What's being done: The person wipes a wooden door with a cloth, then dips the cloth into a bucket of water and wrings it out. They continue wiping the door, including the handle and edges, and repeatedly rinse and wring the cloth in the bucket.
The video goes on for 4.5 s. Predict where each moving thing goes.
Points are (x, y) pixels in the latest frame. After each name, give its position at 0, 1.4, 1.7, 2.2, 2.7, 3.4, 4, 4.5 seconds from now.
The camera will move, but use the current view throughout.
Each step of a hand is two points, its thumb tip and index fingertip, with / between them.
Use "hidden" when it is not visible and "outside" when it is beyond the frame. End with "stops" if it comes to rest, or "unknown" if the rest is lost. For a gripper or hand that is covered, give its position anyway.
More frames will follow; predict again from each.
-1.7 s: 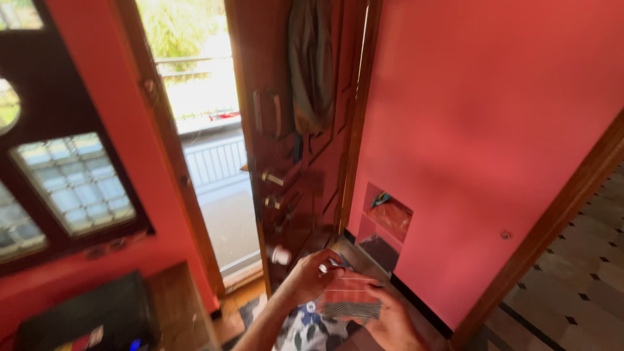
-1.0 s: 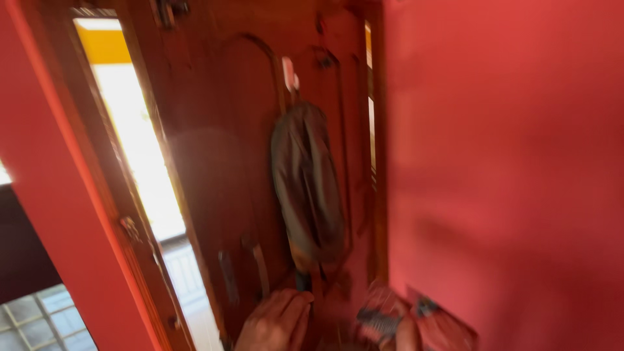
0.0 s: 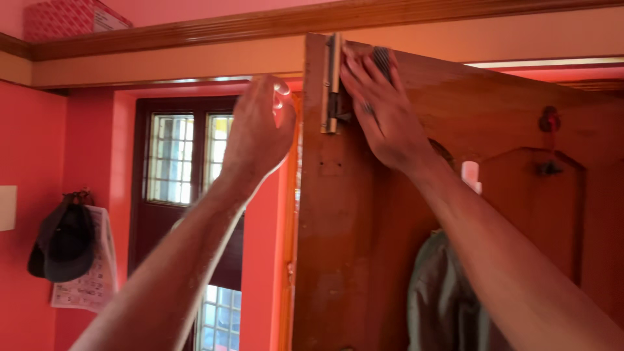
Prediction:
red and grey striped cloth: (378, 64) (325, 101) (364, 133) (350, 135) (366, 70) (388, 86) (449, 96) (522, 101)
brown wooden door: (453, 253) (436, 261) (440, 268) (435, 268) (432, 257) (456, 254) (454, 242) (481, 235)
left hand: (290, 103)/(285, 94) (280, 108)/(278, 104) (280, 109)/(277, 105) (279, 107)/(276, 103) (284, 113)/(281, 108) (316, 118)/(317, 85) (441, 129)/(445, 116) (481, 119)/(483, 115)
right hand: (356, 99)/(343, 68) (305, 132)/(300, 100) (374, 108)/(359, 96) (326, 155)/(323, 125) (335, 102)/(337, 60) (366, 117)/(365, 82) (438, 128)/(432, 107) (528, 97)/(523, 89)

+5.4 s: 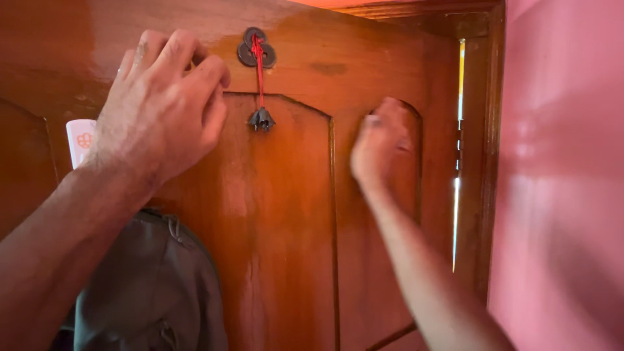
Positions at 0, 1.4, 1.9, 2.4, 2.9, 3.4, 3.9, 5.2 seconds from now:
red and grey striped cloth: (396, 125) (268, 241) outside outside outside outside outside (492, 187)
left hand: (216, 94)/(215, 84) (234, 250)/(228, 243) outside outside outside outside outside (415, 334)/(424, 321)
right hand: (377, 119)/(395, 101) (241, 302)/(228, 263) outside outside outside outside outside unknown

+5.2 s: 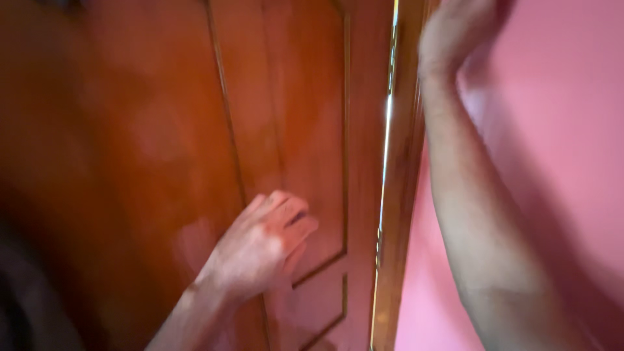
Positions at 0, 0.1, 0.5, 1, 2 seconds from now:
red and grey striped cloth: (414, 52) (423, 26) (403, 214) (340, 275) outside
left hand: (301, 242)/(310, 228) (309, 240)/(318, 225) (309, 300)/(322, 281) outside outside

